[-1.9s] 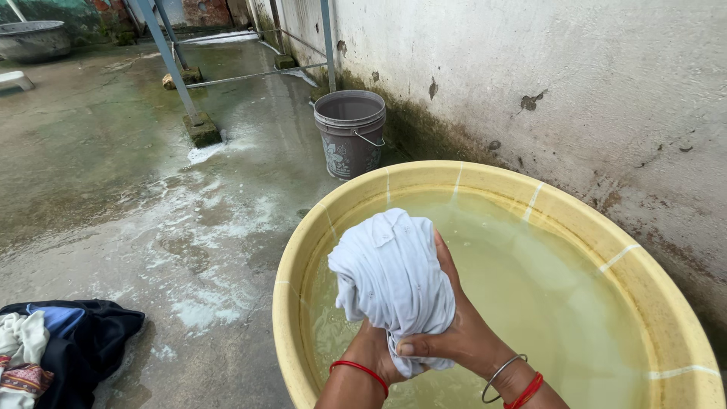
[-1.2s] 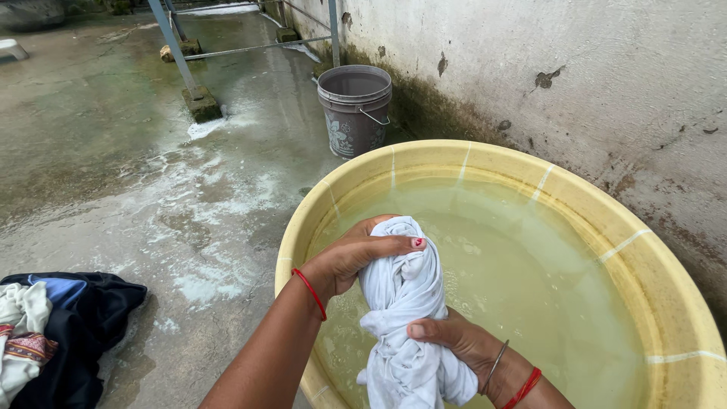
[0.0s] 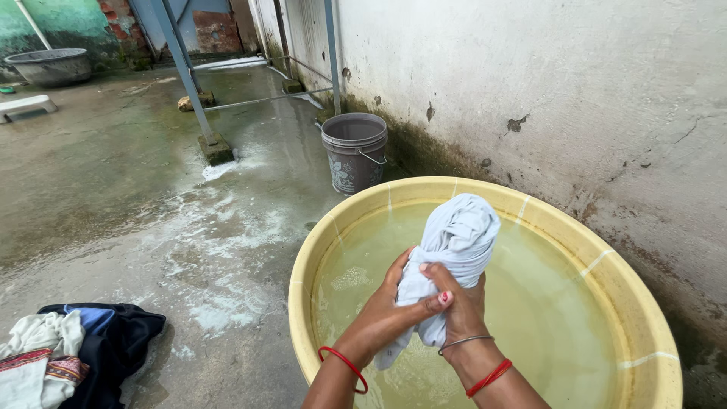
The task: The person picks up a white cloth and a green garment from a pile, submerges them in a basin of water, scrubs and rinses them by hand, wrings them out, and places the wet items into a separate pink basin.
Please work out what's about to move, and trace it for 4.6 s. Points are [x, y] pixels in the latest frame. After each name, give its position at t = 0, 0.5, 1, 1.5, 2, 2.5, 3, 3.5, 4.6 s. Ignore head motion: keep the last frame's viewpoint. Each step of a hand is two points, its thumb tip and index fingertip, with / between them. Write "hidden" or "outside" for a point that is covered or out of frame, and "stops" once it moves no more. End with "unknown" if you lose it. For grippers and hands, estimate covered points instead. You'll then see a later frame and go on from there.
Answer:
white cloth: [445, 261] [268, 381] outside outside hidden hidden hidden hidden hidden
left hand: [441, 293]/[409, 251] [320, 330]/[279, 299] [217, 369]/[268, 326] [430, 356]/[424, 360] outside outside outside outside outside
right hand: [425, 264]/[447, 249] [354, 284]/[335, 270] [241, 408]/[305, 314] [469, 406]/[526, 335] outside outside outside outside outside

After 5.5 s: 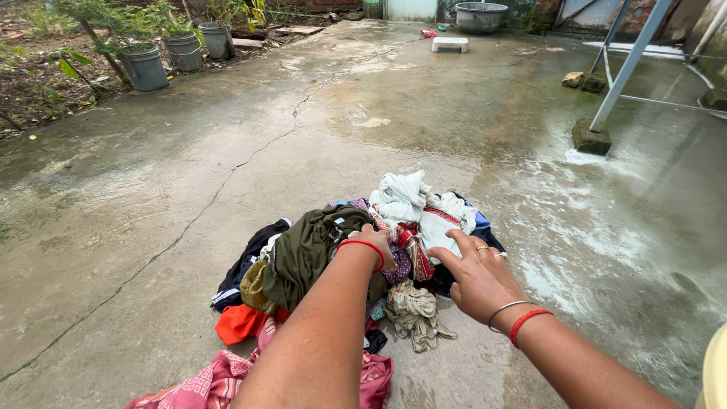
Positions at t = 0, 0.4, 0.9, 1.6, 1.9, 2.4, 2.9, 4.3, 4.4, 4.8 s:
dark green garment with gold trim: [309, 259] [309, 259] [309, 259] [309, 259] [316, 253] [392, 280] [516, 278] outside outside outside
left hand: [390, 271]/[384, 240] [445, 295]/[442, 261] [462, 289]/[457, 257] [366, 265]/[367, 239] [363, 279]/[351, 248] [426, 241]/[425, 240] [501, 256]/[512, 221] outside outside outside
right hand: [460, 288]/[430, 249] [518, 299]/[488, 260] [524, 300]/[493, 258] [448, 281]/[418, 252] [470, 281]/[444, 258] [436, 287]/[437, 238] [573, 223]/[577, 218] outside unknown

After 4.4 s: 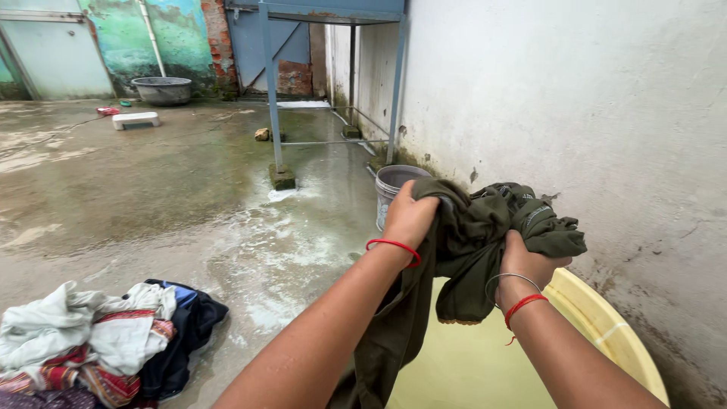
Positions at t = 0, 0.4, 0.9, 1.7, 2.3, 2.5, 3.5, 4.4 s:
dark green garment with gold trim: [460, 244] [471, 328] [481, 338] [453, 327] [439, 328] [439, 335] [469, 347] [429, 332]
left hand: [426, 200]/[432, 194] [438, 346]/[420, 287] [434, 368]/[442, 336] [424, 265]/[423, 267] [433, 368]/[434, 323] [435, 381]/[435, 348] [456, 337]/[440, 288] [495, 356]/[481, 315]
right hand: [515, 233]/[566, 244] [512, 298]/[521, 256] [462, 371]/[457, 331] [472, 353]/[479, 340] [459, 363]/[463, 341] [460, 355]/[470, 337] [504, 366]/[500, 360] [509, 366]/[517, 366]

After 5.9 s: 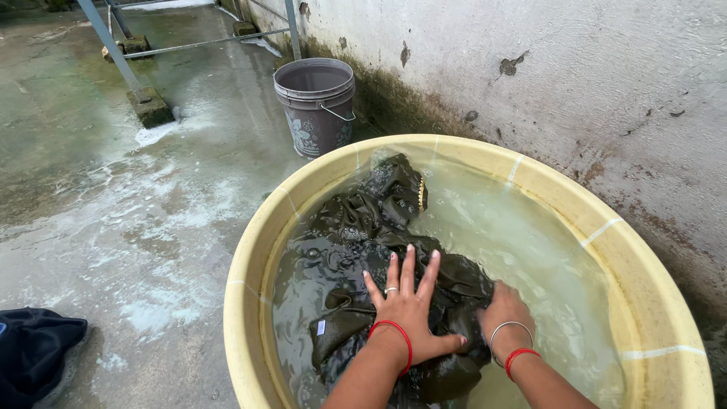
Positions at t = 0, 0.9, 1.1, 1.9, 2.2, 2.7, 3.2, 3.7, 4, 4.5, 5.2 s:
dark green garment with gold trim: [384, 278] [378, 260] [377, 261] [391, 258] [388, 269] [421, 261] [419, 271] [419, 272] [419, 269] [483, 324] outside
left hand: [455, 341]/[421, 254] [405, 323]/[414, 293] [402, 323]/[414, 286] [395, 325]/[383, 284] [439, 376]/[426, 293] [426, 322]/[436, 273] [435, 378]/[446, 318] [410, 354]/[429, 313] [429, 386]/[427, 342] [476, 389]/[384, 171] [315, 172]/[250, 133]
right hand: [479, 310]/[493, 285] [455, 338]/[434, 289] [451, 342]/[433, 289] [420, 317]/[367, 289] [449, 343]/[422, 307] [476, 298]/[479, 259] [471, 332]/[471, 286] [455, 349]/[446, 310] [459, 345]/[450, 326] [510, 73]/[436, 88] unknown

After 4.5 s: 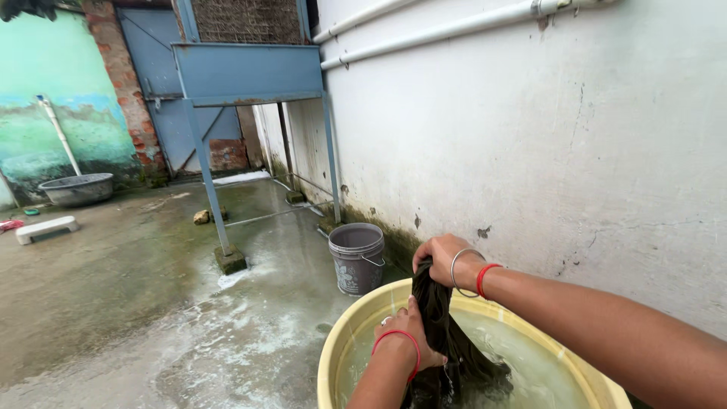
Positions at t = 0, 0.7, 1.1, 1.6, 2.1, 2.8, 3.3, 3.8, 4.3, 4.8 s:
dark green garment with gold trim: [443, 341] [401, 255] [447, 388] outside [441, 380] [442, 406] [432, 349] [436, 356] [423, 363] [417, 348]
left hand: [444, 364]/[407, 294] [390, 295]/[367, 285] [423, 349]/[420, 339] outside [428, 370]/[428, 327] outside/[425, 385] [427, 336]/[423, 316] [419, 309]/[422, 315] [422, 335]/[425, 310] [420, 311]/[404, 301]
right hand: [436, 268]/[419, 271] [488, 178]/[480, 164] [442, 388]/[412, 321] outside [452, 378]/[448, 357] [464, 408]/[451, 387] [444, 354]/[442, 306] [432, 336]/[427, 346] [411, 370]/[408, 366] [403, 358]/[415, 329]

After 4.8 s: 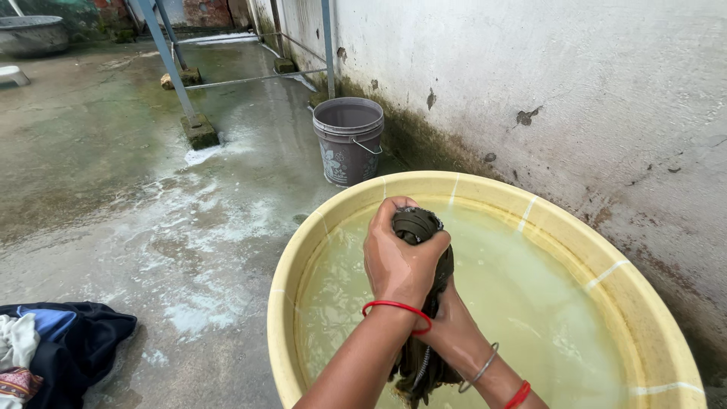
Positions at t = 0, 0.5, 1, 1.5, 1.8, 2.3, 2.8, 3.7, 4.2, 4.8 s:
dark green garment with gold trim: [425, 293] [500, 264] [445, 254] [449, 265] [465, 279] [494, 288] [467, 263] [448, 319] [426, 339] [514, 358]
left hand: [442, 236]/[415, 215] [457, 366]/[409, 267] [408, 254]/[397, 250] [413, 256]/[436, 262] [426, 251]/[449, 267] [467, 338]/[494, 258] [476, 285]/[455, 281] [386, 228]/[393, 212] [456, 285]/[446, 263] [543, 285]/[449, 227]
right hand: [399, 305]/[425, 257] [497, 236]/[486, 237] [438, 269]/[440, 257] [425, 294]/[431, 274] [467, 278]/[453, 273] [518, 249]/[485, 247] [461, 255]/[449, 264] [462, 297]/[427, 292] [405, 326]/[404, 309] [482, 315]/[501, 282]

